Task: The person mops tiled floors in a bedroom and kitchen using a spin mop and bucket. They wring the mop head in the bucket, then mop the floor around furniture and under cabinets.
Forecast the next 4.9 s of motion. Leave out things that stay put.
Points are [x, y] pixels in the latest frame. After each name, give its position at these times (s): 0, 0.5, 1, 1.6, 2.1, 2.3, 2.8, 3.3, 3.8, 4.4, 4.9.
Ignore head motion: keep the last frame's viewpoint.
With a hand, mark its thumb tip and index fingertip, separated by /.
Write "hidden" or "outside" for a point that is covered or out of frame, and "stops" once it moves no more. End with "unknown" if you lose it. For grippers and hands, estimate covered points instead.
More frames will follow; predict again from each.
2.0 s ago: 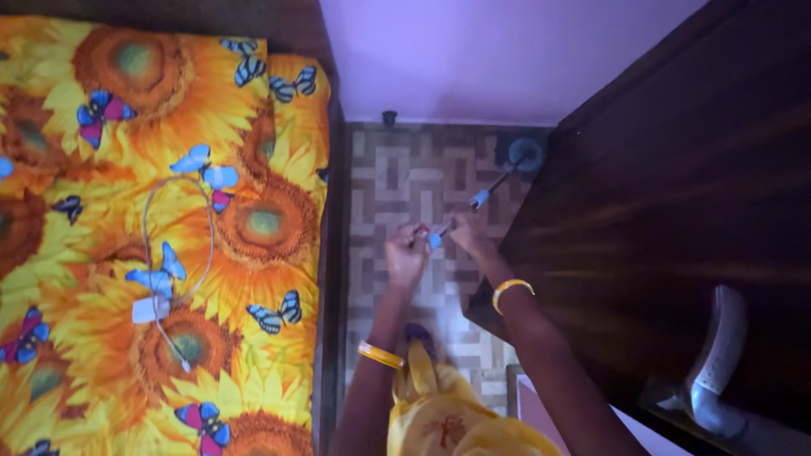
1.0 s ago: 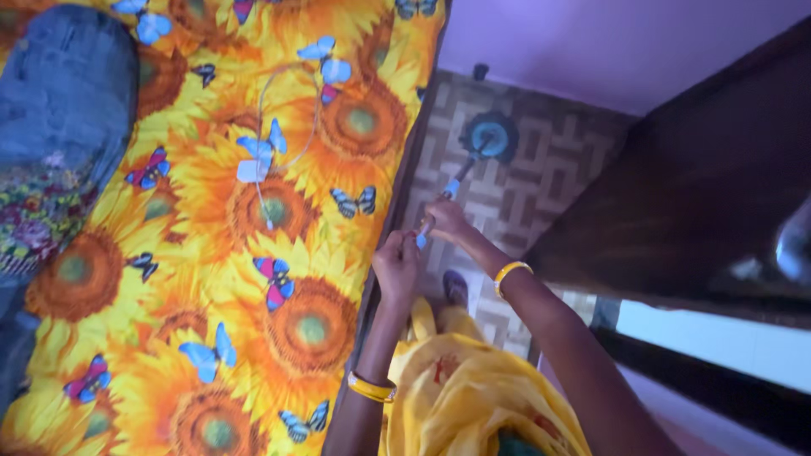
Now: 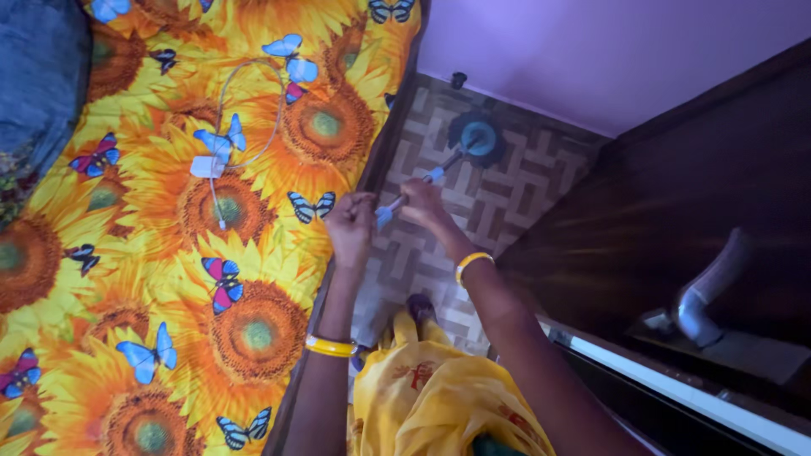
spin mop with blue head and metal handle: [437, 175] [524, 162] [531, 175] [415, 234] [348, 353] [358, 360] [438, 386] [422, 390] [418, 408] [486, 266] [483, 201]
dark wooden door with metal handle: [678, 228] [678, 228] [678, 228] [678, 228] [678, 228] [678, 228] [727, 235] [676, 226] [583, 232] [639, 130] [685, 15]
left hand: [369, 199]/[374, 200] [475, 169]/[478, 169] [483, 195]/[485, 193] [357, 302]/[362, 297] outside outside [514, 376]/[522, 371] [446, 397]/[452, 394] [427, 419]/[434, 414] [485, 262]/[491, 255] [448, 126]/[460, 117]
right hand: [404, 206]/[407, 199] [483, 186]/[488, 176] [487, 205]/[497, 200] [393, 267]/[393, 261] [342, 368]/[334, 360] [350, 359]/[349, 343] outside [752, 336]/[761, 294] [683, 236]/[681, 225] [533, 66]/[549, 77] outside

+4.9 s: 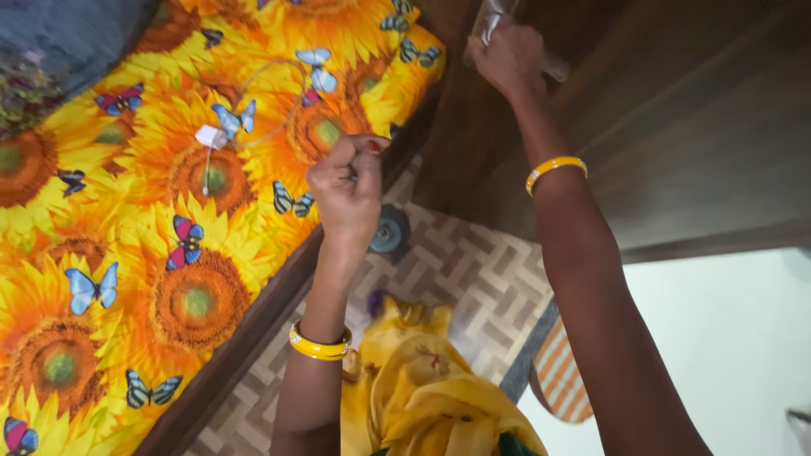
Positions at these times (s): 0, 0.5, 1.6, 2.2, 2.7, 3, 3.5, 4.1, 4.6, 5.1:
spin mop with blue head and metal handle: [383, 223] [380, 137] [386, 254] [406, 312] [423, 290] [416, 342] [426, 444] outside [581, 450] [509, 417]
dark wooden door with metal handle: [634, 127] [623, 53] [661, 160] stops
left hand: [367, 149]/[379, 145] [392, 11]/[399, 9] [320, 282]/[323, 259] outside/[363, 443] [402, 411]/[395, 386] outside outside outside [710, 453]/outside [626, 451]/[616, 449]
right hand: [469, 39]/[500, 36] outside [386, 261]/[358, 233] [385, 341]/[382, 337] [404, 313]/[404, 310] [409, 363]/[408, 362] [442, 426]/[442, 428] [554, 424]/[553, 427] [563, 418]/[560, 426] [501, 400]/[502, 404]

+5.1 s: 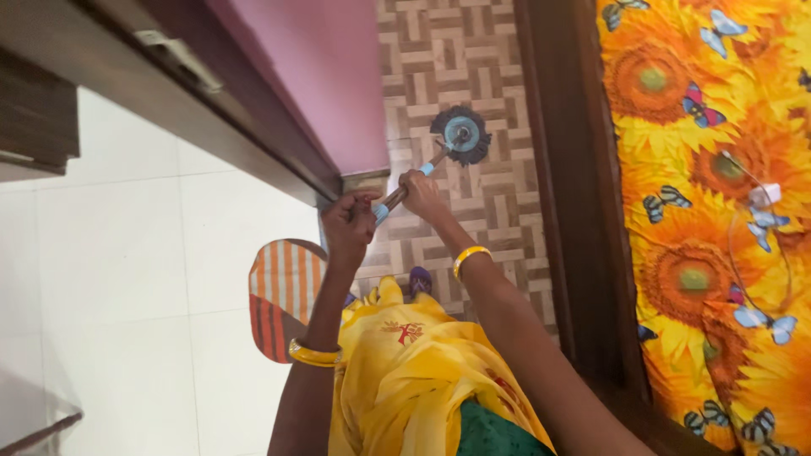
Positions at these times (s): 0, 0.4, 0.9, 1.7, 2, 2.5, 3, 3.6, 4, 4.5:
spin mop with blue head and metal handle: [427, 168] [466, 197] [427, 223] [363, 120] [381, 49] [369, 33] [370, 35] [359, 138] [326, 209] [289, 212]
left hand: [367, 203]/[377, 197] [386, 178]/[399, 187] [339, 216]/[348, 216] [360, 43]/outside outside outside outside [311, 79]/[318, 56] [226, 238]/[236, 227] [178, 239]/[196, 234]
right hand: [405, 189]/[402, 186] [424, 204]/[429, 204] [393, 226]/[393, 226] [414, 38]/[402, 22] outside outside unknown

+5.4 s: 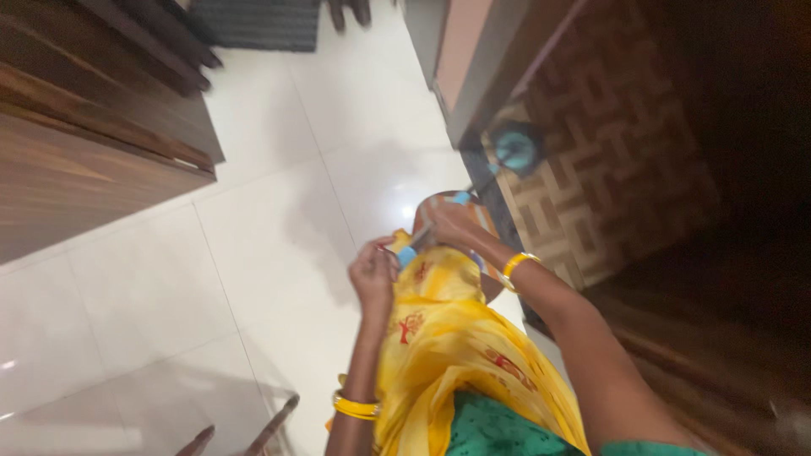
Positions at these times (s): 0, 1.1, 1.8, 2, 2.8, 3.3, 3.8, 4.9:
spin mop with blue head and metal handle: [461, 198] [480, 149] [504, 154] [468, 189] [394, 251] [458, 191] [590, 111] [479, 210]
left hand: [383, 243]/[396, 236] [415, 199]/[424, 195] [444, 195]/[455, 191] [396, 236]/[407, 232] [301, 322]/[312, 317] [376, 238]/[382, 233] [545, 158]/[549, 157] [391, 232]/[402, 228]
right hand: [435, 230]/[439, 225] [451, 186]/[452, 181] [475, 186]/[476, 183] [442, 215]/[442, 211] [377, 265]/[376, 260] [401, 222]/[409, 214] [540, 157]/[542, 151] [413, 229]/[422, 229]

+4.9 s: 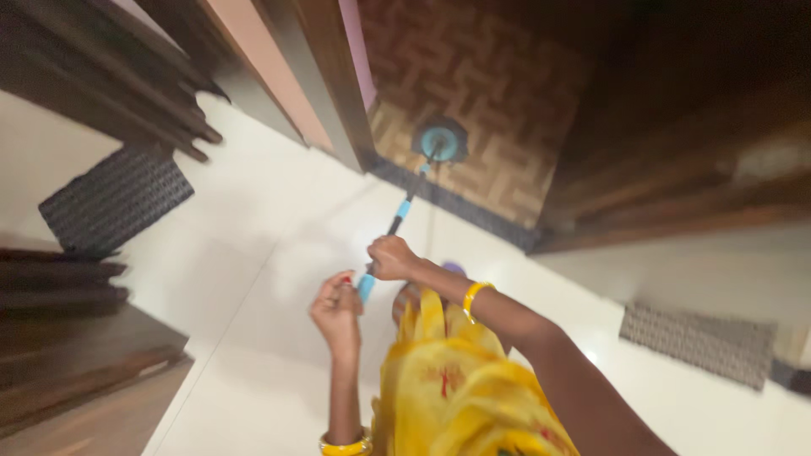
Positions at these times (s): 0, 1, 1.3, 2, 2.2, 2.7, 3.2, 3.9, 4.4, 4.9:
spin mop with blue head and metal handle: [404, 209] [427, 139] [476, 74] [494, 124] [449, 179] [366, 272] [432, 208] [547, 119] [521, 205] [428, 332]
left hand: [347, 283]/[353, 273] [378, 205]/[383, 199] [441, 118]/[444, 113] [453, 177]/[458, 171] [395, 238]/[401, 231] [278, 358]/[284, 345] [378, 277]/[384, 268] [525, 166]/[527, 160] [476, 255]/[483, 249] [321, 388]/[333, 383]
right hand: [373, 266]/[380, 260] [401, 195]/[406, 190] [455, 131]/[454, 124] [458, 180]/[464, 176] [411, 230]/[421, 226] [331, 310]/[338, 309] [400, 249]/[405, 250] [519, 171]/[519, 165] [476, 240]/[485, 240] [373, 347]/[381, 346]

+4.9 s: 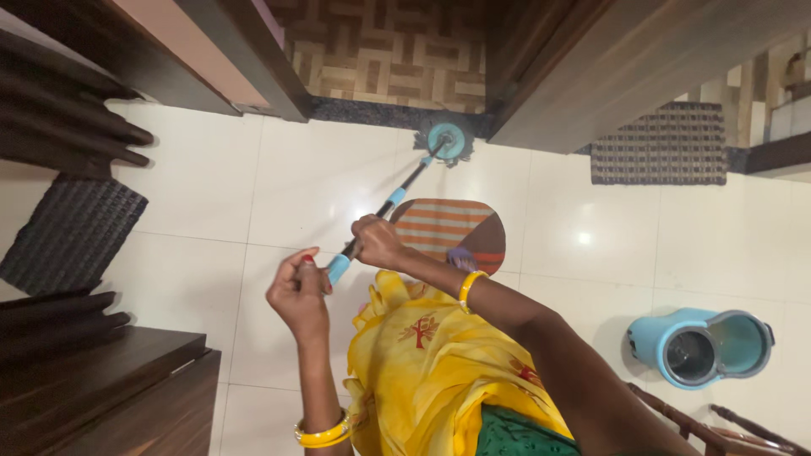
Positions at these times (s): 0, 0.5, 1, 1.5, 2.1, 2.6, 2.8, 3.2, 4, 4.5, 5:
spin mop with blue head and metal handle: [397, 196] [428, 168] [433, 153] [339, 183] [350, 184] [419, 250] [427, 280] [439, 269] [557, 226] [578, 238] [393, 259]
left hand: [310, 261]/[319, 254] [371, 233]/[378, 228] [384, 216]/[389, 209] [312, 285]/[312, 276] [306, 282]/[312, 273] [359, 333]/[366, 328] [359, 361]/[369, 356] [353, 350]/[363, 343] [480, 249]/[491, 246] [518, 263]/[527, 262] [313, 362]/[322, 354]
right hand: [358, 242]/[365, 239] [402, 200]/[406, 200] [411, 197]/[410, 193] [343, 235]/[341, 233] [341, 237]/[349, 229] [387, 279]/[395, 274] [393, 298]/[399, 294] [406, 285]/[405, 281] [500, 240]/[503, 235] [521, 255]/[522, 248] [374, 287]/[374, 283]

